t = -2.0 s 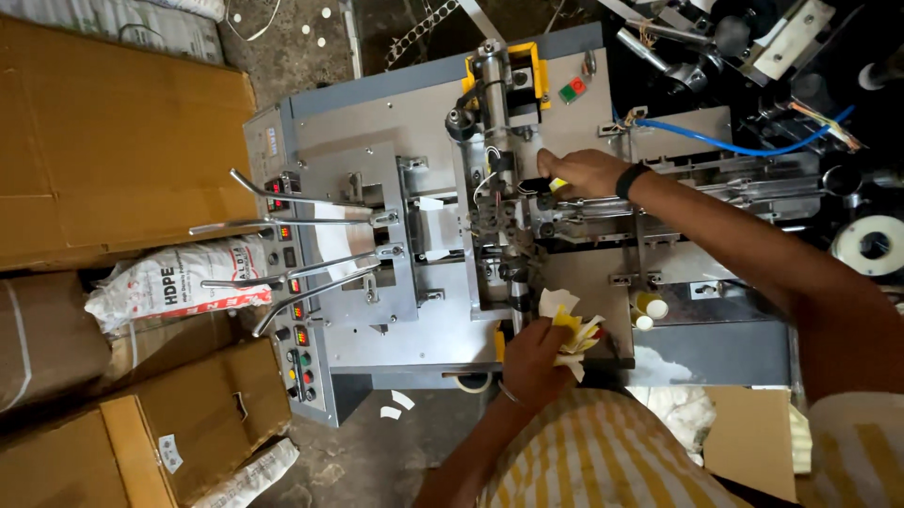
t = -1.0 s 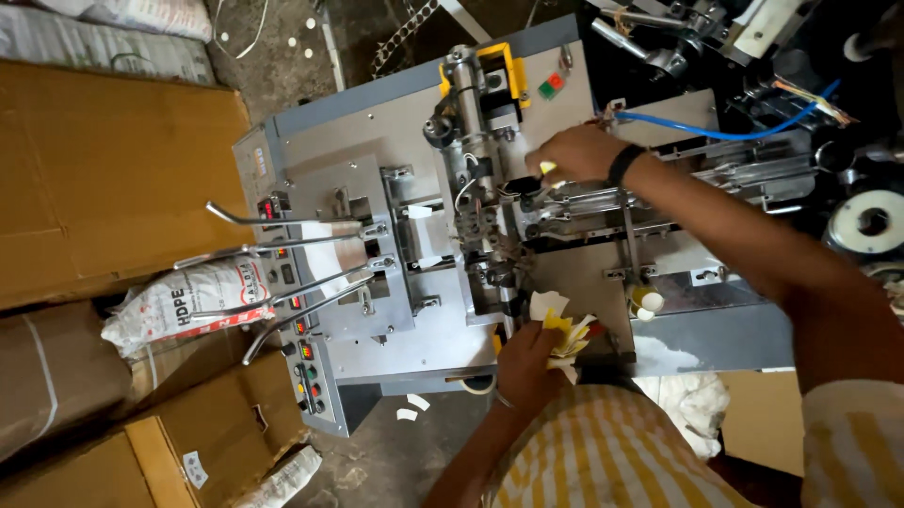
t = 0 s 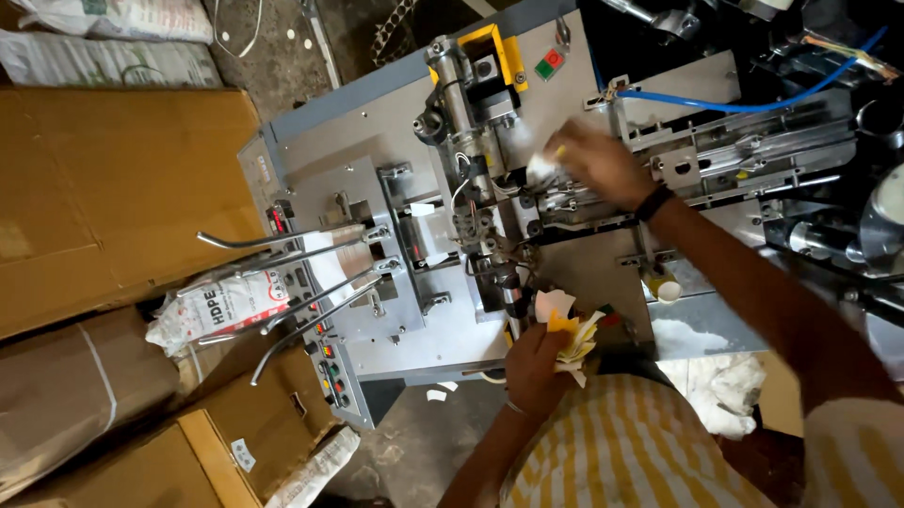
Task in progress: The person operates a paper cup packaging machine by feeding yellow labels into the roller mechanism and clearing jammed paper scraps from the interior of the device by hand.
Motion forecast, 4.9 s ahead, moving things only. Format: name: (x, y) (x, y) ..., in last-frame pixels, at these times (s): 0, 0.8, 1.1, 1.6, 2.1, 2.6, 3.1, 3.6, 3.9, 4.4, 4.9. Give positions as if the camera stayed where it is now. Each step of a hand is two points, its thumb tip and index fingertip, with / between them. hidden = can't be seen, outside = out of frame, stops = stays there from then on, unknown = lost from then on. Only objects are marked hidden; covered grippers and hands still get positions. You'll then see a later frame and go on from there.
bunch of crumpled yellow and white paper scraps: (569, 332) (571, 338) (577, 348) (577, 339) (581, 347) (572, 333) (574, 340) (572, 338) (576, 342) (556, 334) (562, 505)
torn yellow and white paper blank: hidden (487, 148) (487, 148) (487, 148) (486, 146) (493, 143) (481, 143) (489, 141) (518, 134) (561, 251) (552, 372)
left hand: (575, 369)/(566, 338) (573, 361)/(569, 343) (571, 369)/(571, 358) (570, 363)/(569, 342) (577, 360)/(575, 355) (568, 337)/(568, 342) (569, 348)/(565, 351) (568, 354)/(568, 339) (574, 360)/(570, 352) (571, 364)/(562, 345) (584, 498)/(537, 463)
right hand: (563, 167)/(552, 159) (501, 167)/(506, 157) (504, 176)/(503, 168) (498, 177)/(487, 157) (499, 171)/(496, 160) (508, 143)/(509, 135) (492, 144)/(484, 128) (498, 139)/(497, 129) (526, 140)/(528, 134) (570, 272)/(564, 257) (573, 405)/(559, 386)

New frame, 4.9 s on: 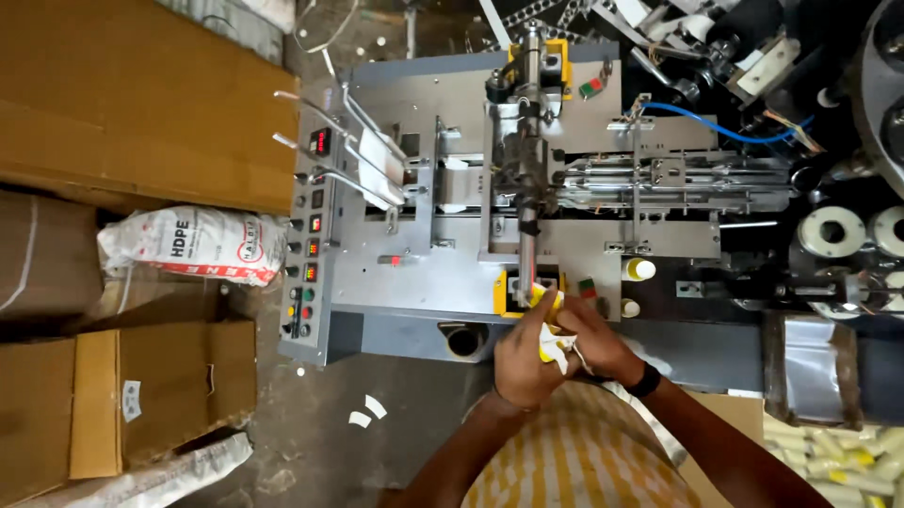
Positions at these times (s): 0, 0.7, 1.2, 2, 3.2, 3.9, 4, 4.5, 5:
bunch of crumpled yellow and white paper scraps: (557, 343) (572, 385) (478, 346) (421, 317) (543, 278) (557, 254) (556, 258) (548, 263) (550, 263)
left hand: (573, 349)/(550, 291) (588, 395)/(584, 346) (495, 346)/(472, 332) (422, 309)/(421, 302) (545, 289)/(540, 277) (564, 268)/(559, 249) (562, 269)/(557, 251) (558, 273)/(550, 257) (558, 273)/(549, 256)
right hand: (559, 323)/(549, 310) (596, 325)/(548, 300) (462, 293)/(437, 285) (427, 299)/(425, 287) (558, 129)/(545, 125) (552, 133)/(541, 135) (552, 136)/(541, 135) (557, 129)/(557, 124) (553, 126)/(550, 127)

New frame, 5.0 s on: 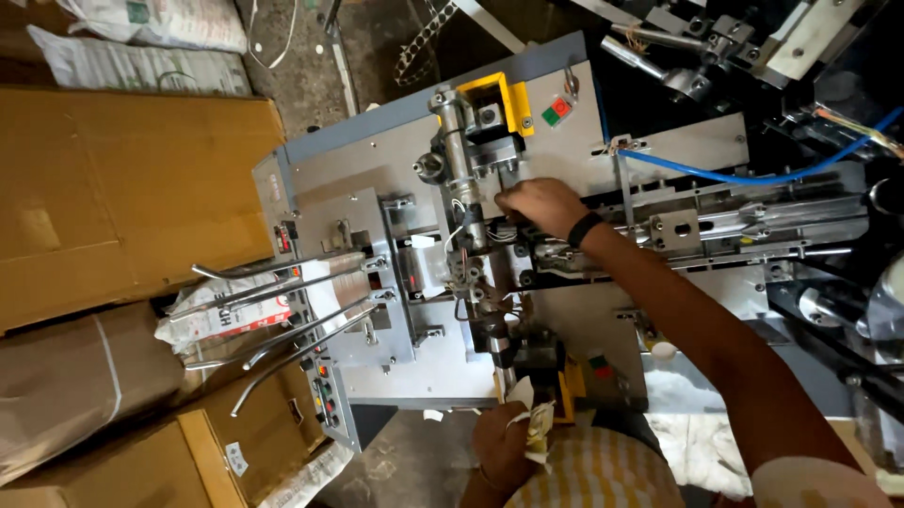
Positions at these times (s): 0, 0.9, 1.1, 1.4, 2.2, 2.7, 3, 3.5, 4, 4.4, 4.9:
bunch of crumpled yellow and white paper scraps: (533, 421) (528, 419) (528, 415) (532, 427) (528, 428) (531, 439) (537, 411) outside outside outside hidden
left hand: (545, 428)/(529, 415) (537, 425)/(527, 408) (539, 424)/(526, 407) (542, 425)/(526, 417) (531, 432)/(517, 416) (534, 445)/(520, 428) (538, 416)/(524, 399) outside outside outside outside
right hand: (513, 208)/(510, 207) (518, 205)/(512, 205) (542, 209)/(546, 193) (591, 362)/(591, 350) (595, 399)/(593, 387) (590, 469)/(597, 449) outside outside outside outside unknown

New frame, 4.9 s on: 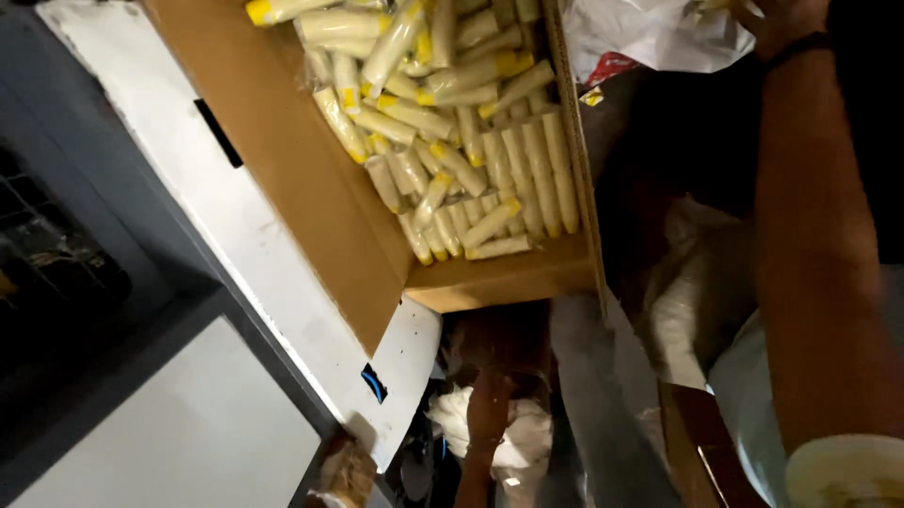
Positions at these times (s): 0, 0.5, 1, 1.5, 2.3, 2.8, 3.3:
left hand: (511, 380)/(504, 376) (571, 503)/(561, 497) outside outside outside outside outside

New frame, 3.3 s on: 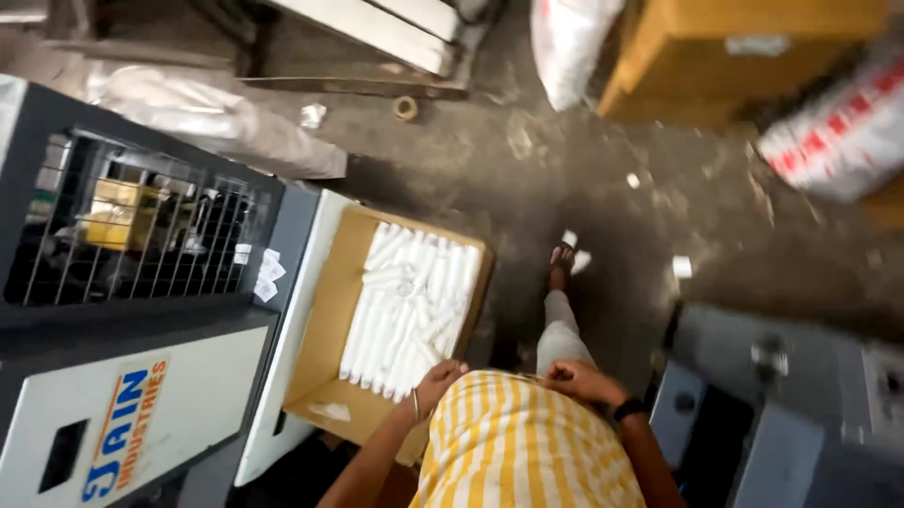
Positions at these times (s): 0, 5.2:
right hand: (544, 382)/(548, 382) outside

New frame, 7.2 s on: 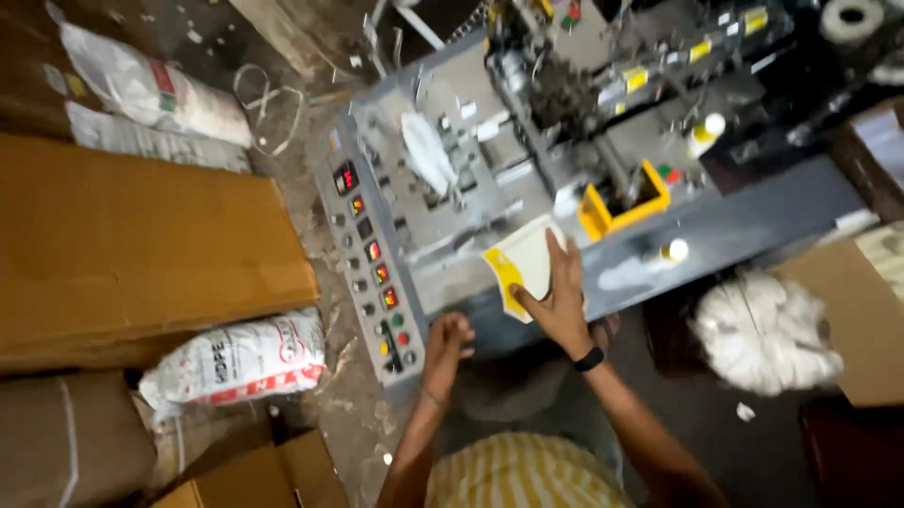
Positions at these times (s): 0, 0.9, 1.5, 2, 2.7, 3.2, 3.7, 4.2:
stack of curved yellow labels: (524, 265) (541, 222) (537, 208) (532, 212) (532, 212) (532, 211) (523, 213) (523, 213)
small batch of curved yellow labels: hidden hidden hidden (451, 237) (461, 262) (452, 263) (442, 239) (430, 243)
left hand: (461, 326)/(464, 318) (537, 224)/(541, 224) (523, 241)/(518, 241) (431, 198)/(454, 213) (459, 272)/(457, 256) (451, 234)/(445, 216) (413, 205)/(433, 208) (369, 192)/(407, 226)
right hand: (513, 292)/(545, 238) (549, 227)/(558, 204) (546, 232)/(553, 209) (459, 279)/(444, 230) (482, 273)/(476, 254) (544, 239)/(547, 215) (445, 275)/(426, 228) (437, 257)/(436, 248)

